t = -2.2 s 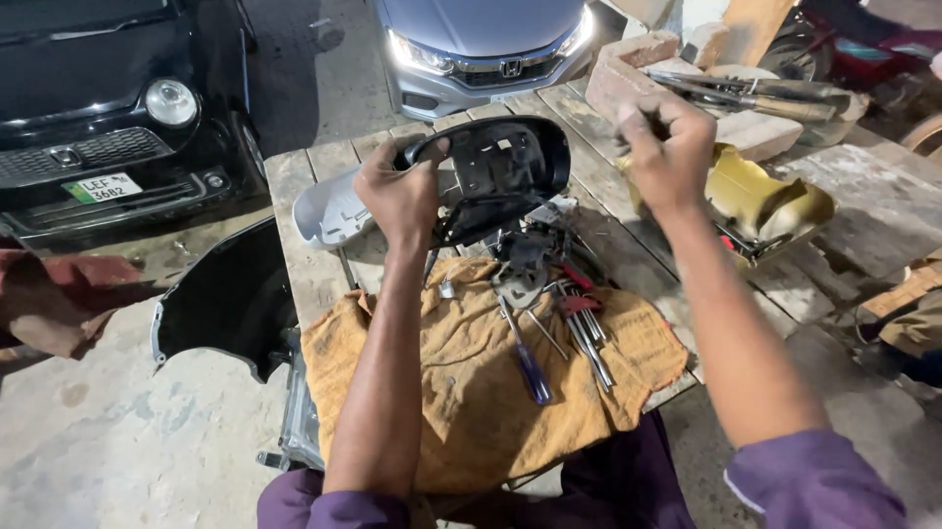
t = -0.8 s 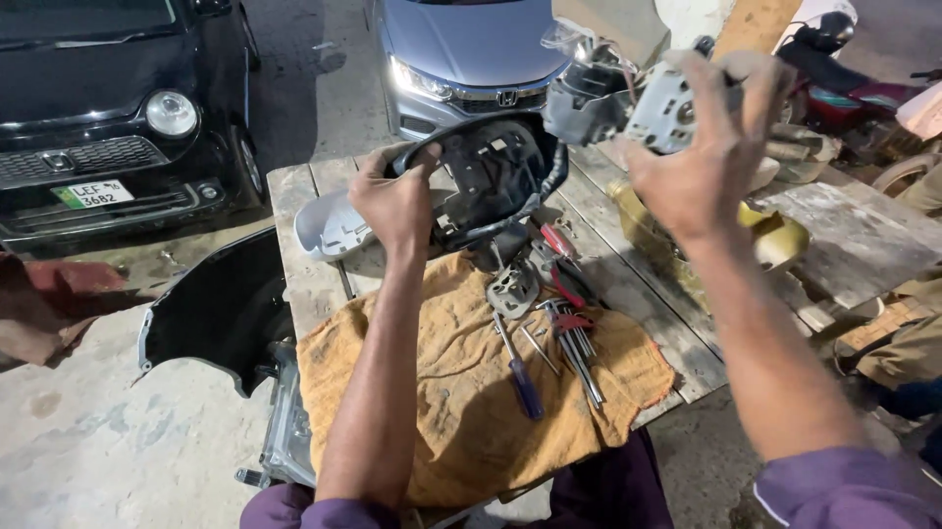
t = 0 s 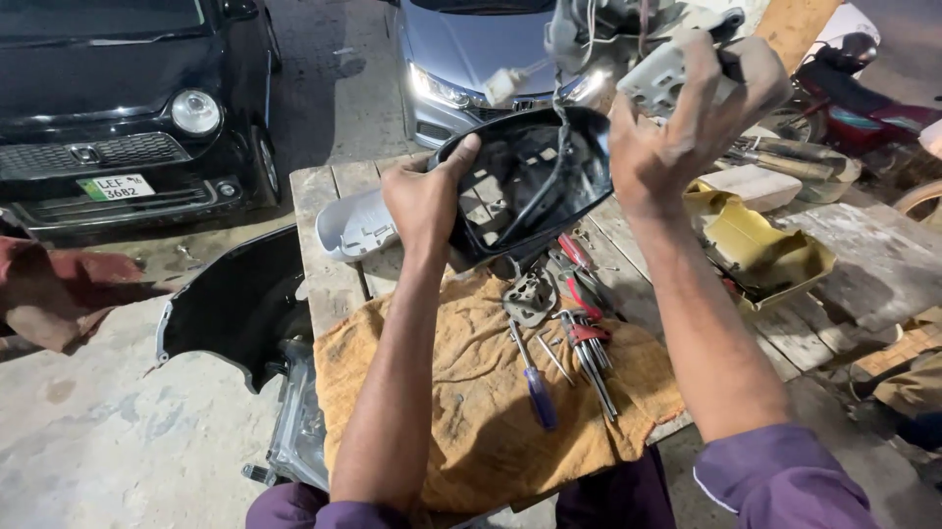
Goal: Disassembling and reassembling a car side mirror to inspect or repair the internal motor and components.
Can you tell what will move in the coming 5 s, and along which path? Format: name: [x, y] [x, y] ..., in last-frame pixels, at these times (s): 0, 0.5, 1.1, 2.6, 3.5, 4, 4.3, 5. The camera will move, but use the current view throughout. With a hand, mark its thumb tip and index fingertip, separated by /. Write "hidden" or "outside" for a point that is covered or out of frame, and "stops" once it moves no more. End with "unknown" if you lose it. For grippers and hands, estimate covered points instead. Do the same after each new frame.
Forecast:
black side mirror housing: [527, 179] [515, 201] [526, 182] [497, 261] stops
mirror motor assembly with grey plate and cable: [640, 59] [569, 120] [604, 70] [547, 192] [536, 196] stops
left hand: [475, 136]/[456, 182] [471, 143]/[454, 186] [491, 129]/[478, 153] [455, 321]/[438, 318] [443, 308]/[427, 311] [442, 303]/[422, 316] [429, 329]/[409, 287] [446, 305]/[433, 306]
right hand: [646, 68]/[692, 34] [582, 138]/[611, 77] [614, 121]/[661, 53] [554, 218]/[591, 185] [538, 225]/[573, 197] [534, 221]/[568, 194] [529, 216]/[570, 190] [526, 221]/[557, 198]

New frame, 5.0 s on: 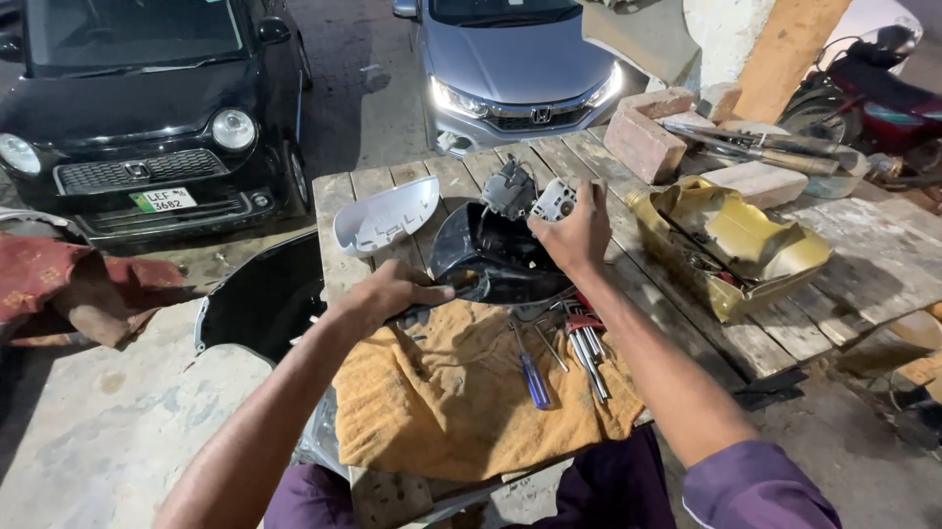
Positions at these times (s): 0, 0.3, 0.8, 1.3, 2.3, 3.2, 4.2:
black side mirror housing: [493, 257] [495, 257] [495, 264] [508, 189] [500, 231] [499, 239] [502, 242]
mirror motor assembly with grey plate and cable: [531, 195] [531, 198] [519, 214] [542, 194] [534, 235] [532, 241] [512, 252]
left hand: [449, 294]/[440, 295] [436, 313]/[443, 290] [470, 248]/[457, 251] [501, 209]/[468, 186] [503, 251]/[473, 198] [491, 263]/[465, 207] [496, 253]/[484, 215]
right hand: [527, 219]/[557, 196] [532, 223]/[561, 199] [517, 241]/[544, 205] [547, 225]/[556, 174] [525, 237]/[534, 201] [535, 230]/[532, 232] [526, 246]/[530, 251]

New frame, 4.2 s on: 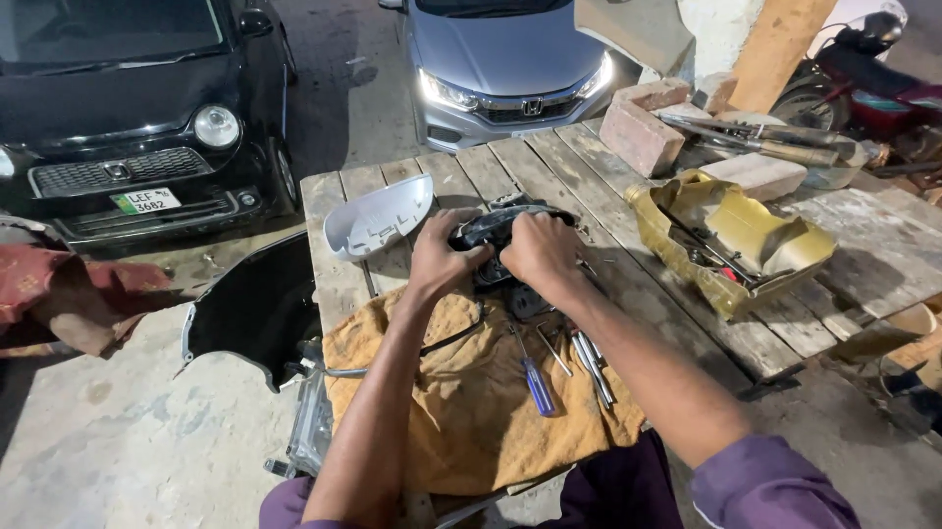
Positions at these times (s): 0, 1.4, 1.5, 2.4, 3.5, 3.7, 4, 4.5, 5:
black side mirror housing: [497, 242] [488, 258] [488, 258] [488, 263] [500, 267] [499, 263] [504, 261] [493, 278] [492, 280]
mirror motor assembly with grey plate and cable: [508, 253] [511, 260] [508, 263] [522, 264] [505, 282] [504, 270] [538, 260] stops
left hand: [491, 254]/[478, 214] [467, 231]/[459, 217] [471, 230]/[465, 220] [445, 189]/[421, 193] [483, 272]/[486, 225] [477, 271]/[483, 224] [479, 277]/[489, 225] [460, 248]/[469, 233] [446, 274]/[463, 261]
right hand: [522, 246]/[526, 252] [518, 256]/[520, 258] [514, 253]/[515, 246] [523, 261]/[525, 223] [517, 258]/[506, 249] [516, 278]/[501, 266] [513, 301]/[497, 266] [486, 305]/[499, 281] [495, 307]/[501, 282]

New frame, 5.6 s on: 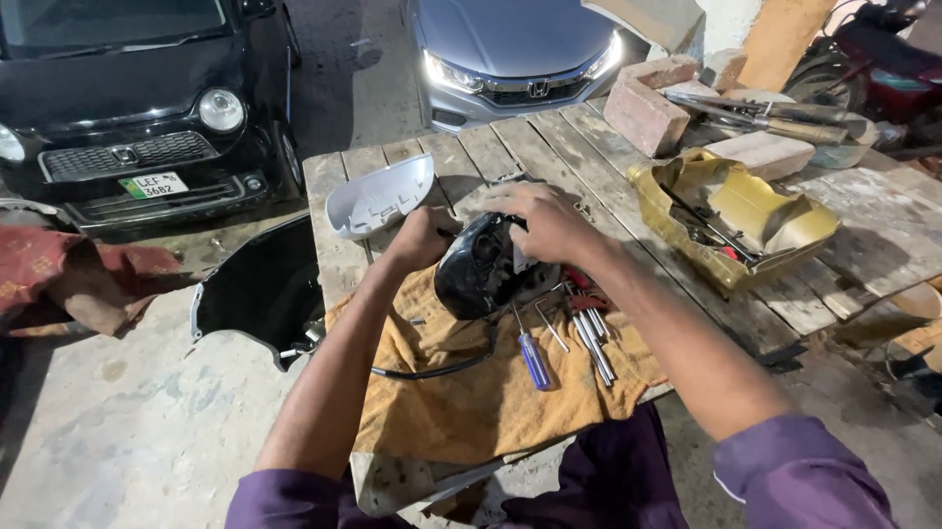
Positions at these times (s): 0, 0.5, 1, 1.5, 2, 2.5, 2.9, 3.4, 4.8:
black side mirror housing: [493, 264] [496, 262] [500, 264] [501, 264] [496, 260] [512, 234] [516, 273] [455, 287] [512, 264]
mirror motor assembly with grey plate and cable: [520, 256] [528, 259] [535, 260] [537, 260] [528, 255] [534, 254] [500, 291] [471, 288] [523, 279]
left hand: [458, 241]/[466, 236] [456, 239]/[457, 241] [468, 246]/[475, 235] [468, 244]/[475, 238] [469, 190]/[464, 193] [503, 208]/[498, 183] [495, 195]/[503, 188] [491, 198]/[498, 190] [457, 231]/[455, 214]
right hand: [513, 230]/[485, 213] [548, 219]/[503, 213] [542, 220]/[505, 215] [533, 217]/[506, 215] [530, 216]/[491, 210] [528, 213]/[530, 201] [542, 234]/[525, 213] [526, 249]/[517, 236] [558, 200]/[557, 191]

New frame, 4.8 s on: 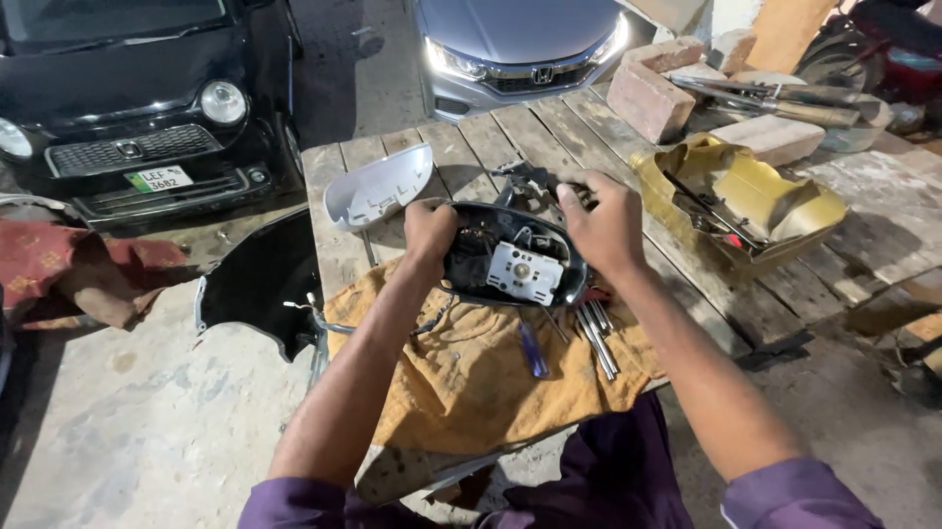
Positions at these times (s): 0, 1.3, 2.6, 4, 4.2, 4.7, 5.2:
black side mirror housing: [508, 256] [514, 251] [510, 257] [504, 238] [501, 238] [488, 266] [494, 281]
mirror motor assembly with grey plate and cable: [520, 270] [518, 261] [508, 263] [529, 237] [531, 232] [521, 201] [510, 212]
left hand: [452, 222]/[450, 205] [491, 196]/[482, 207] [494, 206]/[474, 212] [491, 192]/[477, 217] [493, 194]/[478, 218] [507, 257]/[492, 200] [522, 263]/[500, 230]
right hand: [554, 190]/[553, 180] [524, 286]/[505, 226] [521, 272]/[504, 243] [523, 265]/[532, 217] [523, 257]/[527, 213] [520, 233]/[513, 179] [523, 231]/[495, 194]

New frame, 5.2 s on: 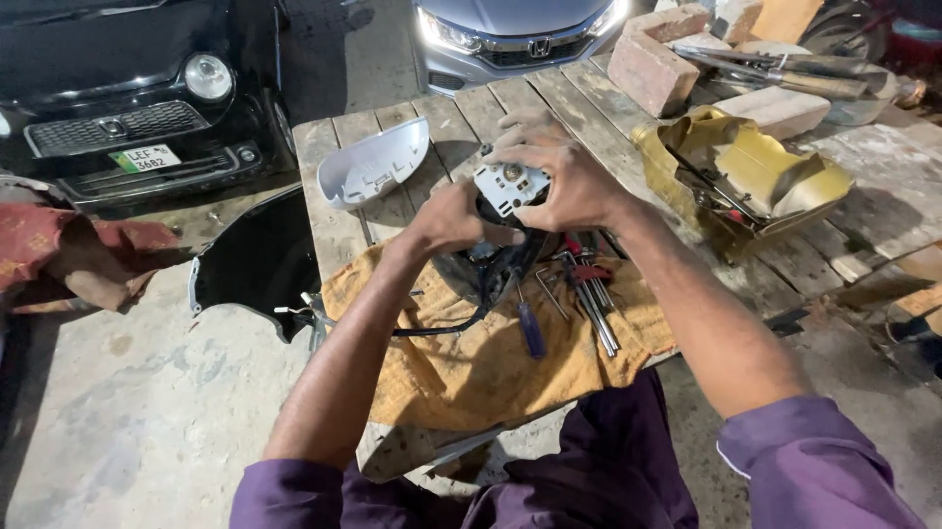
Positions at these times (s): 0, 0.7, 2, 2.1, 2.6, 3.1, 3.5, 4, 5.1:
black side mirror housing: [493, 257] [491, 236] [498, 228] [501, 226] [500, 227] [499, 223] [499, 219] [496, 223] [497, 227]
mirror motor assembly with grey plate and cable: [509, 187] [477, 168] [467, 171] [468, 171] [468, 171] [467, 169] [464, 167] stops
red-handled screwdriver: hidden [569, 182] [564, 253] [558, 251] [545, 244] [541, 244] [538, 245] [543, 247] [534, 245]
left hand: [522, 238]/[499, 205] [502, 210]/[474, 225] [485, 212]/[462, 225] [483, 212]/[462, 226] [488, 211]/[468, 225] [487, 211]/[470, 223] [484, 210]/[468, 223] [482, 208]/[466, 222] [477, 214]/[461, 227]
right hand: [523, 205]/[494, 167] [581, 193]/[588, 195] [552, 268]/[544, 235] [547, 270]/[538, 243] [543, 258]/[529, 239] [534, 267]/[526, 246] [545, 261]/[537, 240] [531, 260]/[536, 241] [537, 256]/[529, 250]

